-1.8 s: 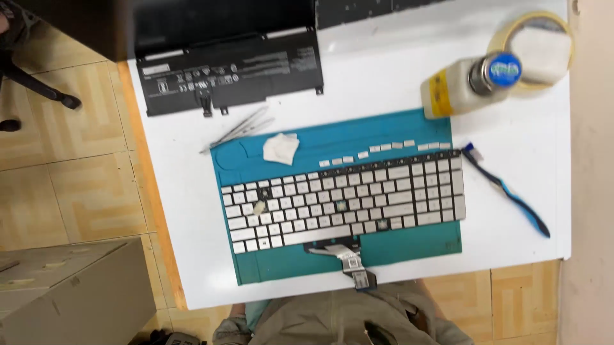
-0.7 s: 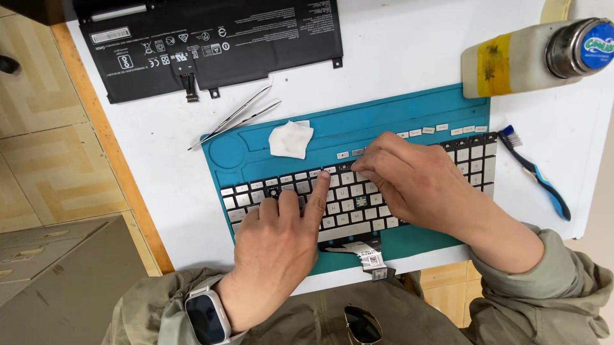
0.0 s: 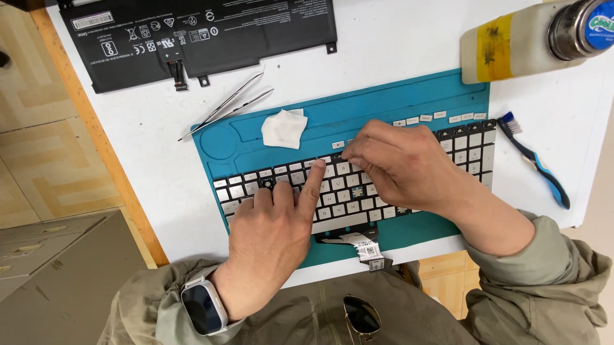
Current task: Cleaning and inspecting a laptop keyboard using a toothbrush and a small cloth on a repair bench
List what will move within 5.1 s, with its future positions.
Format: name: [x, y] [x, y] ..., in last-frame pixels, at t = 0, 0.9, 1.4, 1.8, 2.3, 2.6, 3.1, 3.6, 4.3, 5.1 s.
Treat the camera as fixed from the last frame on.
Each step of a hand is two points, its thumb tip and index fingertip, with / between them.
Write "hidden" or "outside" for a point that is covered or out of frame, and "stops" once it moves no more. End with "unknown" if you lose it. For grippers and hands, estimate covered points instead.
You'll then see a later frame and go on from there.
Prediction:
right hand: [357, 153]/[348, 156] [376, 147]/[348, 154] [382, 149]/[351, 154] [383, 149]/[351, 154] [381, 149]/[351, 153] [384, 148]/[350, 152] [384, 145]/[352, 152] [384, 147]/[352, 152] [385, 143]/[353, 152] [381, 143]/[353, 155]

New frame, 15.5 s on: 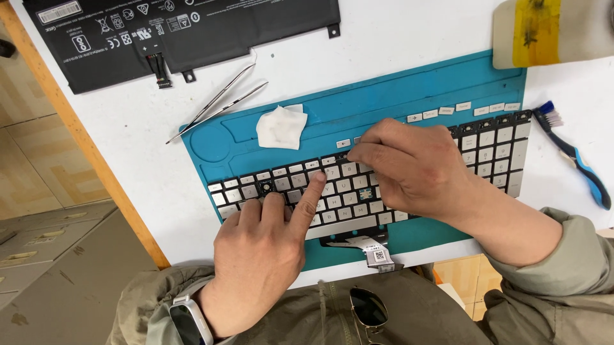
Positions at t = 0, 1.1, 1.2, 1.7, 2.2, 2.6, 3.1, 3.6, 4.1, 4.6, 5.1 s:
right hand: [389, 146]/[353, 156] [392, 149]/[354, 156] [394, 150]/[354, 155] [393, 150]/[352, 155] [394, 151]/[353, 157] [390, 150]/[354, 156] [393, 147]/[356, 157] [391, 147]/[355, 155] [392, 148]/[356, 155] [395, 148]/[356, 156] [445, 113]/[408, 123]

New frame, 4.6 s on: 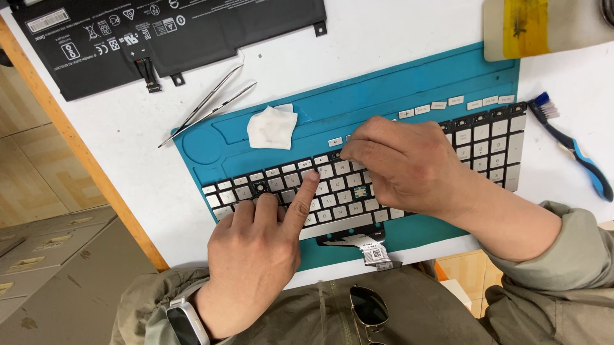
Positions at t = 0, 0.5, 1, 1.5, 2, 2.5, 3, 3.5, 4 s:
blue, black and white toothbrush: [574, 148] [574, 148] [574, 148] [589, 153] [381, 177] [384, 173] [386, 165] [372, 172] [417, 154]
left hand: [266, 220]/[313, 173] [271, 228]/[308, 180] [194, 153]/[174, 121] [223, 202]/[232, 172] [216, 199]/[243, 176] [216, 201]/[241, 176] [214, 199]/[239, 178] [214, 196]/[235, 180] [174, 183]/[182, 166]
right hand: [385, 144]/[346, 154] [432, 108]/[394, 120] [411, 84]/[363, 61] [591, 163]/[589, 151] [411, 169]/[390, 168] [435, 169]/[395, 163] [414, 156]/[388, 158] [408, 156]/[379, 156] [434, 151]/[422, 140]

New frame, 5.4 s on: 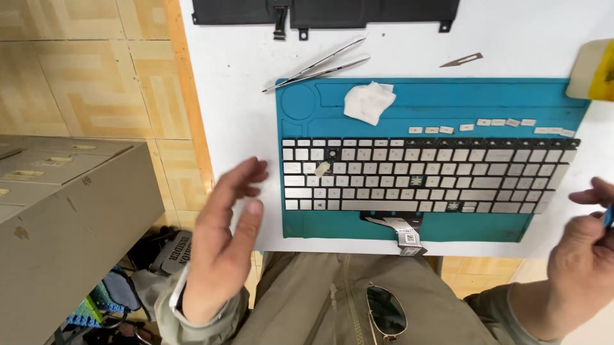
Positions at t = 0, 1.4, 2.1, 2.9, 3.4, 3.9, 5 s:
silver laptop keyboard: [422, 175] [442, 218] [444, 206] [455, 255] [451, 259] [437, 252] [440, 217]
left hand: [252, 199]/[253, 158] [300, 208]/[298, 185] [322, 202]/[312, 177] [318, 265]/[317, 257] [321, 256]/[316, 262] [321, 261]/[315, 265] [323, 225]/[308, 213]

